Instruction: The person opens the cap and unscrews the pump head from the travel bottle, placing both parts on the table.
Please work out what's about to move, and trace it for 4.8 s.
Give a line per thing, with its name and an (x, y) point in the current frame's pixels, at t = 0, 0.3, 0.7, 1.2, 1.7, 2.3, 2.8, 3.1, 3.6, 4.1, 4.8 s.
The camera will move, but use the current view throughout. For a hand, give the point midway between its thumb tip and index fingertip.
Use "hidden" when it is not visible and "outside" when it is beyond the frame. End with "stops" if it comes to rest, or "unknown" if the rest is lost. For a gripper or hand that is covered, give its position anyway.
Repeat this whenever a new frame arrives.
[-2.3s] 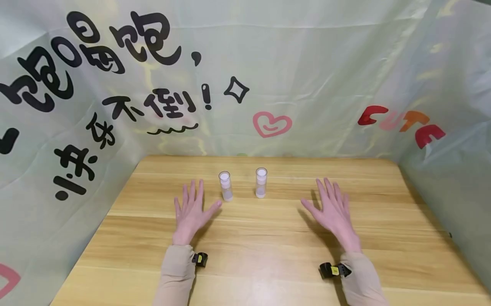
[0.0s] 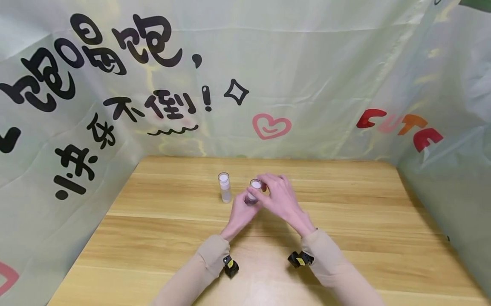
clear travel bottle body: (251, 200) (253, 203) (256, 208) (247, 208) (255, 210) (265, 209) (266, 212) (268, 213) (269, 213) (269, 214) (263, 213)
white pump head: (255, 186) (258, 190) (263, 199) (253, 197) (256, 192) (266, 198) (268, 201) (270, 202) (271, 201) (272, 200) (269, 203)
clear plastic cap: (255, 184) (258, 188) (265, 193) (285, 182) (294, 181) (324, 193) (326, 199) stops
left hand: (267, 200) (268, 208) (270, 215) (261, 215) (265, 205) (275, 206) (277, 210) (278, 210) (279, 209) (279, 211) (274, 219)
right hand: (256, 186) (257, 191) (263, 197) (293, 177) (303, 182) (324, 193) (326, 198) (325, 200) (300, 189) (272, 203) (267, 210)

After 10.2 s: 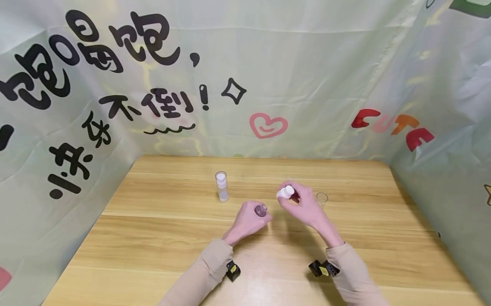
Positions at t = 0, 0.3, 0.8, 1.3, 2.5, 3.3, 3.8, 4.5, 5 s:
clear travel bottle body: (261, 210) (261, 210) (261, 211) (261, 210) (259, 205) (262, 198) (272, 195) stops
white pump head: (285, 193) (295, 189) (302, 192) (300, 197) (292, 205) stops
left hand: (269, 219) (270, 218) (270, 218) (269, 219) (272, 210) (272, 200) (283, 197) stops
right hand: (284, 197) (297, 196) (305, 199) (306, 201) (306, 186) (314, 194) (326, 193) (319, 198) (311, 204)

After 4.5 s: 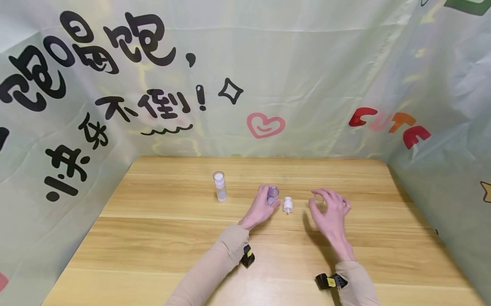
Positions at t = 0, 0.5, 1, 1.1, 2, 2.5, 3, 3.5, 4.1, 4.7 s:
clear travel bottle body: (221, 194) (221, 194) (221, 194) (221, 194) (221, 194) (221, 194) (221, 194) (221, 193) (228, 192) (241, 199)
white pump head: (219, 180) (219, 180) (219, 180) (219, 180) (219, 180) (219, 180) (219, 180) (220, 181) (230, 177) (250, 186)
clear plastic cap: (219, 177) (219, 177) (219, 177) (219, 177) (219, 177) (219, 177) (219, 177) (219, 178) (230, 173) (252, 181)
left hand: (282, 196) (282, 197) (276, 193) (274, 191) (225, 182) (224, 185) (228, 184) (232, 188) (243, 189) (255, 201)
right hand: (317, 197) (308, 203) (310, 202) (310, 202) (309, 199) (307, 199) (304, 196) (305, 197) (303, 197) (293, 195)

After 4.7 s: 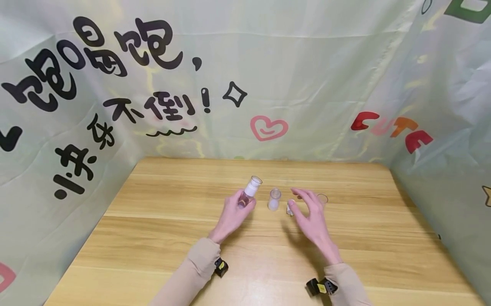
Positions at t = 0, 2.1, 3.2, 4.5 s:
clear travel bottle body: (244, 200) (254, 213) (241, 206) (241, 206)
white pump head: (252, 187) (266, 209) (252, 198) (253, 198)
clear plastic cap: (255, 183) (280, 204) (327, 203) (327, 219)
left hand: (258, 202) (263, 222) (257, 210) (259, 210)
right hand: (295, 197) (288, 204) (327, 205) (327, 221)

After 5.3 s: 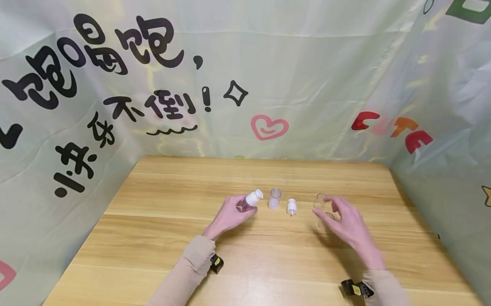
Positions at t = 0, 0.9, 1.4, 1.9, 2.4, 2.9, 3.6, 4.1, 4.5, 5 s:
clear travel bottle body: (243, 206) (256, 211) (261, 213) stops
white pump head: (255, 197) (269, 204) (272, 208) (275, 210) stops
left hand: (260, 211) (266, 216) (268, 220) (269, 221) stops
right hand: (324, 208) (279, 204) (273, 207) (274, 211) stops

